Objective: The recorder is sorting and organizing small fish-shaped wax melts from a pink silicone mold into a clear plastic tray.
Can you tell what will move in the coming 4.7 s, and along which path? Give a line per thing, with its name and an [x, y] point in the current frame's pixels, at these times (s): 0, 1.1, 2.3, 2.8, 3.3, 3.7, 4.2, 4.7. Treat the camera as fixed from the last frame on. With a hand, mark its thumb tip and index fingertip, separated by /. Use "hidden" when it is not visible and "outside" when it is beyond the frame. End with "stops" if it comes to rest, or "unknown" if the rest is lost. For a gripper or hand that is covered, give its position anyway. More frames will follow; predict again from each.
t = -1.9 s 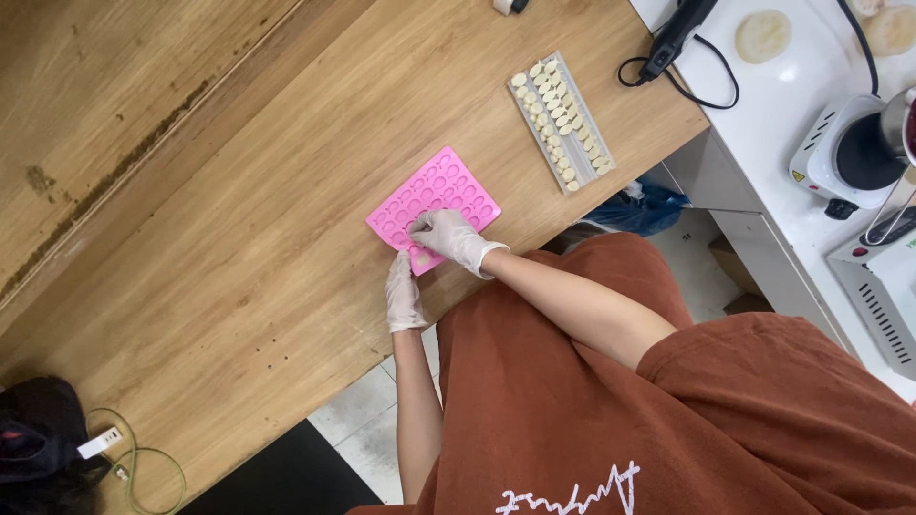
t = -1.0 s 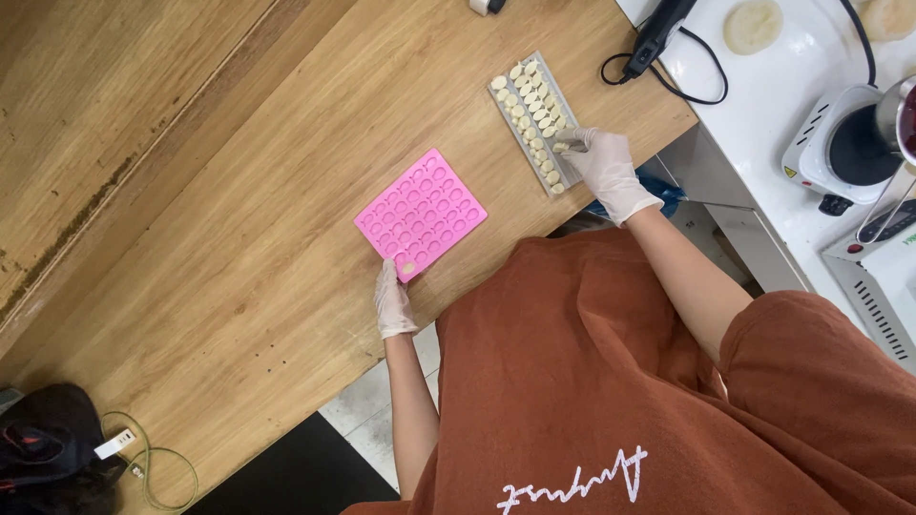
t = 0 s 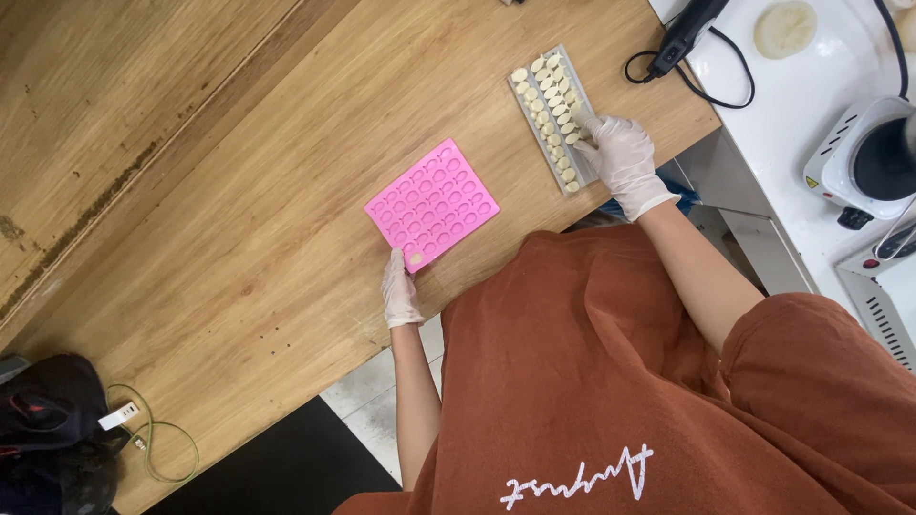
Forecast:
cream fish-shaped wax melt: [417, 259] hidden [408, 262] [477, 226] [562, 183] [604, 168] [589, 174] [581, 175]
left hand: [393, 250]/[400, 244] [404, 262]/[411, 257] [412, 261]/[414, 252] [409, 257]/[415, 250] stops
right hand: [576, 147]/[576, 119] [409, 275]/[393, 252] [411, 273]/[403, 254] [414, 261]/[413, 251] [561, 181]/[557, 174] [609, 165]/[611, 154] [599, 168]/[600, 171] [587, 182]/[588, 174]

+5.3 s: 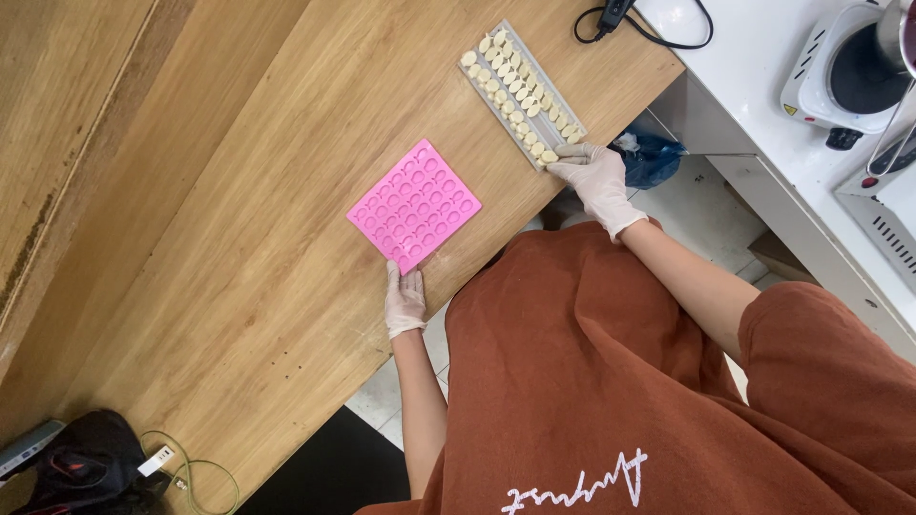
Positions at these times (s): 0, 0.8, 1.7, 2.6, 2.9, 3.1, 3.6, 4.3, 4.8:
pink silicone mold: [414, 206] [414, 206] [414, 206] [414, 206] [414, 206] [414, 206] [420, 208] [449, 208] [429, 204]
left hand: [390, 266]/[396, 257] [390, 266]/[396, 256] [389, 266]/[396, 257] [389, 264]/[396, 256] [388, 264]/[395, 255] [387, 265]/[394, 255] [396, 263]/[401, 251] [445, 257]/[442, 243] [371, 252]/[406, 227]
right hand: [551, 167]/[557, 152] [544, 168]/[553, 158] [552, 168]/[546, 146] [546, 174]/[553, 156] [541, 171]/[553, 155] [539, 167]/[552, 155] [547, 171]/[552, 164] [464, 207]/[463, 205] [427, 204]/[419, 194]

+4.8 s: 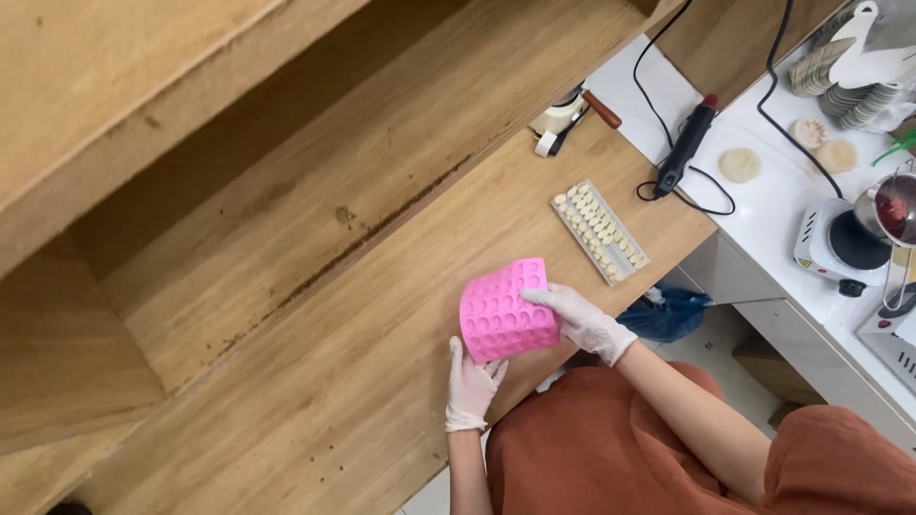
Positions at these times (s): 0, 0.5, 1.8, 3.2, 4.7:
pink silicone mold: [508, 308] [609, 264] [689, 229] [716, 236] [723, 231]
left hand: [454, 341]/[483, 327] [586, 291]/[562, 254] [750, 274]/[688, 234] [781, 282]/[703, 244] [802, 276]/[720, 233]
right hand: [526, 292]/[513, 289] [661, 260]/[623, 231] [728, 204]/[688, 210] [766, 193]/[724, 214] [772, 189]/[727, 211]

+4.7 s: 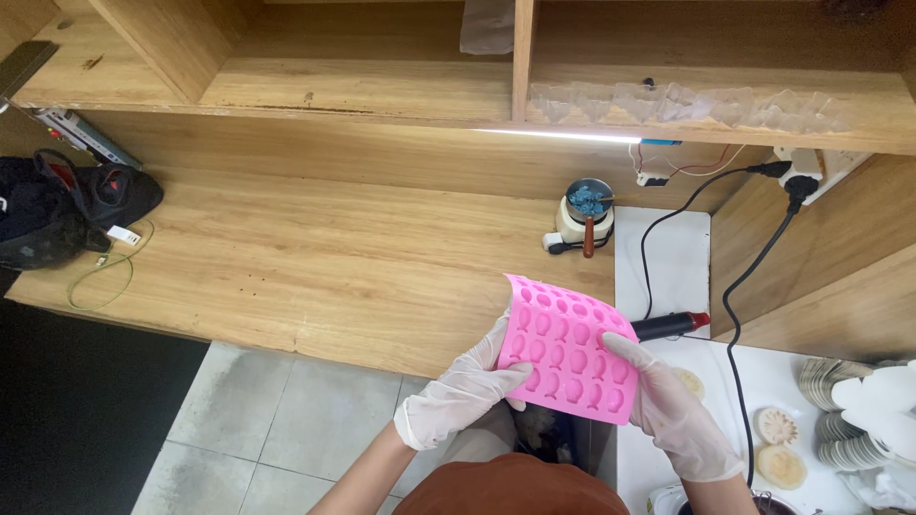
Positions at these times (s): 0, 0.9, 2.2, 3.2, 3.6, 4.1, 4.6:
pink silicone mold: [570, 349] [561, 351] [671, 30] [632, 54] [632, 61] hidden hidden
left hand: [530, 372]/[529, 309] [523, 370]/[522, 308] [562, 194]/[580, 165] [516, 192]/[529, 177] [521, 200]/[532, 184] [509, 212]/[522, 196] [478, 298]/[489, 292]
right hand: [610, 339]/[581, 334] [601, 338]/[574, 335] outside [665, 36]/[670, 42] [650, 35]/[666, 38] unknown

